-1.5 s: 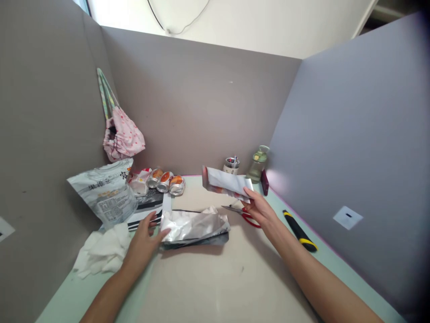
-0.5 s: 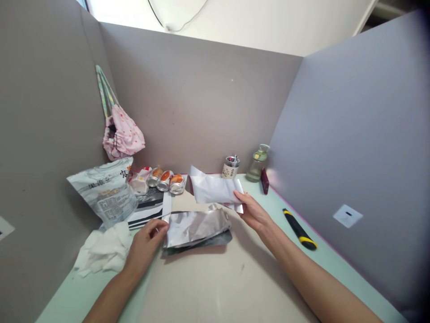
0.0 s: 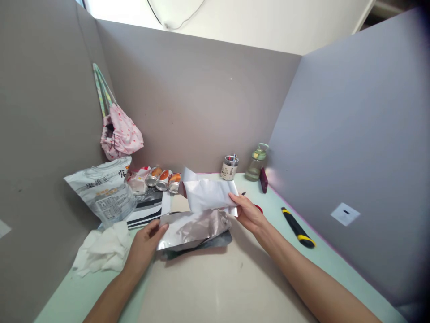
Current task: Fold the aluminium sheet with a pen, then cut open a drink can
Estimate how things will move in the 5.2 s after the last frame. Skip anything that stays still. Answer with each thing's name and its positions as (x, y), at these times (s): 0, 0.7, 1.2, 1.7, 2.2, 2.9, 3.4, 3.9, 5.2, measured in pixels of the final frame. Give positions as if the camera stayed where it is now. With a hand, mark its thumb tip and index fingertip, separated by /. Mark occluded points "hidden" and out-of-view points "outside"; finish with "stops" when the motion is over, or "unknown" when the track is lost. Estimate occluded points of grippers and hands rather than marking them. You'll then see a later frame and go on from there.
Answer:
stack of silver foil sheets: (195, 233) (202, 244) (195, 232) (197, 238) (196, 238) (192, 233) (205, 243) (199, 230) (192, 245)
folded aluminium sheet: (210, 195) (200, 218) (214, 193) (205, 207) (208, 202) (213, 197) (205, 216) (218, 190) (203, 218)
left hand: (169, 224)/(164, 230) (164, 221)/(167, 222) (165, 224)/(161, 220) (171, 221)/(170, 222) (161, 217)/(164, 215) (169, 225)/(169, 226) (165, 221)/(168, 222) (177, 238)/(171, 215) (182, 232)/(178, 218)
right hand: (229, 193)/(226, 195) (220, 204)/(219, 197) (231, 192)/(232, 191) (226, 196)/(225, 194) (228, 194)/(228, 190) (230, 192)/(230, 191) (223, 200)/(222, 195) (233, 191)/(234, 191) (217, 207)/(218, 202)

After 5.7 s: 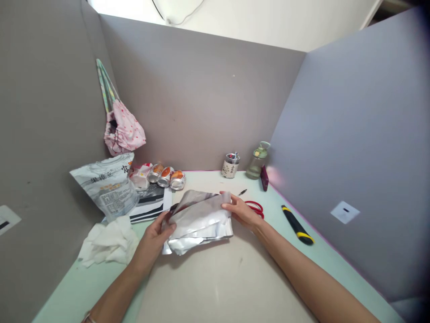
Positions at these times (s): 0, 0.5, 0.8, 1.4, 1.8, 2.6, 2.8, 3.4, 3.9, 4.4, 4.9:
left hand: (176, 222)/(173, 209) (171, 221)/(168, 210) (177, 227)/(170, 209) (173, 222)/(172, 217) (164, 213)/(164, 208) (166, 213)/(165, 208) (163, 206)/(161, 201) (178, 194)/(177, 191) (172, 206)/(174, 200) (166, 210)/(169, 200) (170, 210)/(170, 202)
right hand: (221, 205)/(217, 195) (220, 214)/(215, 203) (219, 217)/(214, 196) (219, 216)/(215, 205) (219, 212)/(218, 213) (218, 208)/(218, 199) (219, 208)/(221, 195) (225, 200)/(224, 190) (225, 198)/(224, 193) (223, 209)/(221, 205) (219, 220)/(215, 214)

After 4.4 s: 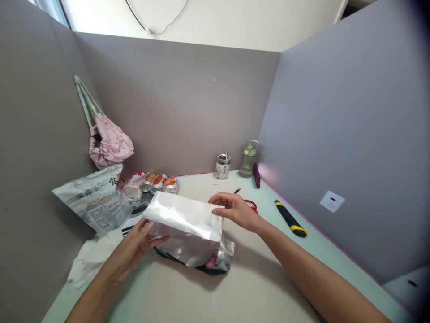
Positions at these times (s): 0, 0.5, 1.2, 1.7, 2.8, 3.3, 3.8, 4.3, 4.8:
stack of silver foil sheets: (189, 233) (191, 237) (191, 240) (192, 238) (191, 254) (187, 256) (183, 256) (180, 257) (186, 255)
left hand: (156, 219)/(160, 208) (160, 219)/(161, 210) (156, 216)/(156, 211) (154, 222)/(156, 219) (161, 241)/(164, 227) (161, 244)/(165, 235) (157, 229)/(164, 228) (158, 230)/(165, 233) (155, 229)/(162, 228)
right hand: (211, 212)/(210, 208) (210, 223)/(206, 217) (208, 232)/(201, 224) (209, 214)/(205, 209) (200, 257)/(196, 224) (201, 270)/(189, 229) (194, 286)/(185, 227) (194, 289)/(185, 226) (200, 269)/(189, 220)

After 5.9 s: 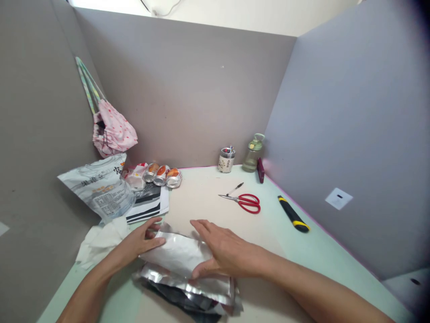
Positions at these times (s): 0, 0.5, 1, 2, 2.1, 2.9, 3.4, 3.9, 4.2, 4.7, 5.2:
stack of silver foil sheets: (181, 269) (182, 277) (188, 244) (190, 236) (192, 244) (206, 172) (193, 167) (200, 168) stops
left hand: (164, 238)/(163, 221) (162, 259)/(165, 243) (164, 232)/(163, 228) (175, 235)/(177, 225) (175, 236)/(176, 224) (162, 218)/(161, 210) (167, 221)/(168, 212) (166, 215)/(175, 214) (184, 227)/(194, 235) (189, 234)/(185, 257) (192, 238)/(187, 262)
right hand: (192, 282)/(189, 223) (197, 296)/(183, 237) (216, 238)/(193, 214) (221, 231)/(203, 220) (220, 232)/(204, 223) (207, 165)/(206, 162) (200, 174)/(198, 162) (189, 200)/(178, 182) (198, 264)/(180, 238) (197, 298)/(179, 238) (196, 297)/(179, 246)

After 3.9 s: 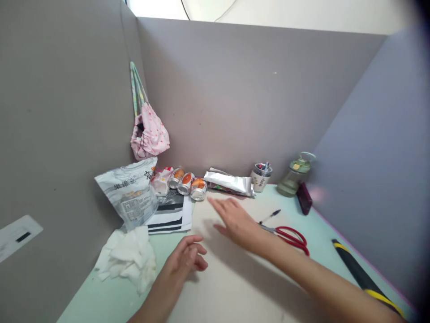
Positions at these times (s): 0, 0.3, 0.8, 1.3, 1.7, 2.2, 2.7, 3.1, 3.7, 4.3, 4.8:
orange and white drink can: (198, 188) (198, 188) (198, 188) (198, 188) (198, 188) (198, 188) (198, 188) (198, 188) (198, 188) (199, 206) (205, 256)
left hand: (196, 246)/(203, 241) (220, 274)/(229, 285) (223, 281)/(215, 314) (230, 292)/outside (223, 287)/outside (226, 288)/outside (213, 268)/(204, 301) (185, 241)/(179, 269) (177, 233)/(178, 260) (183, 232)/(192, 236) (216, 286)/(206, 238)
right hand: (218, 223)/(208, 200) (226, 322)/(207, 278) outside/(211, 286) outside/(209, 297) outside/(210, 296) outside/(211, 293) outside/(202, 274) (195, 289)/(179, 246) (195, 211)/(188, 195) (207, 207)/(205, 189) (233, 291)/(235, 241)

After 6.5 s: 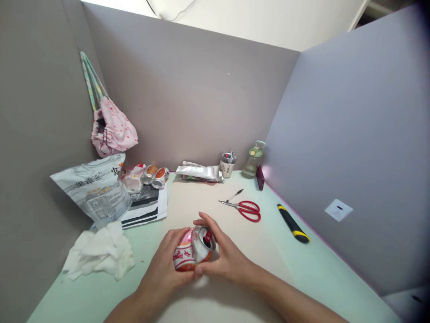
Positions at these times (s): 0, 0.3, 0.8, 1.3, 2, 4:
left hand: (201, 268)/(193, 232) (204, 270)/(193, 232) (205, 270)/(195, 234) (206, 269)/(196, 237) (203, 266)/(196, 238) (194, 254)/(186, 229)
right hand: (195, 276)/(200, 214) (196, 281)/(197, 217) (196, 281)/(195, 219) (195, 281)/(194, 221) (193, 279)/(194, 225) (269, 175)/(270, 172)

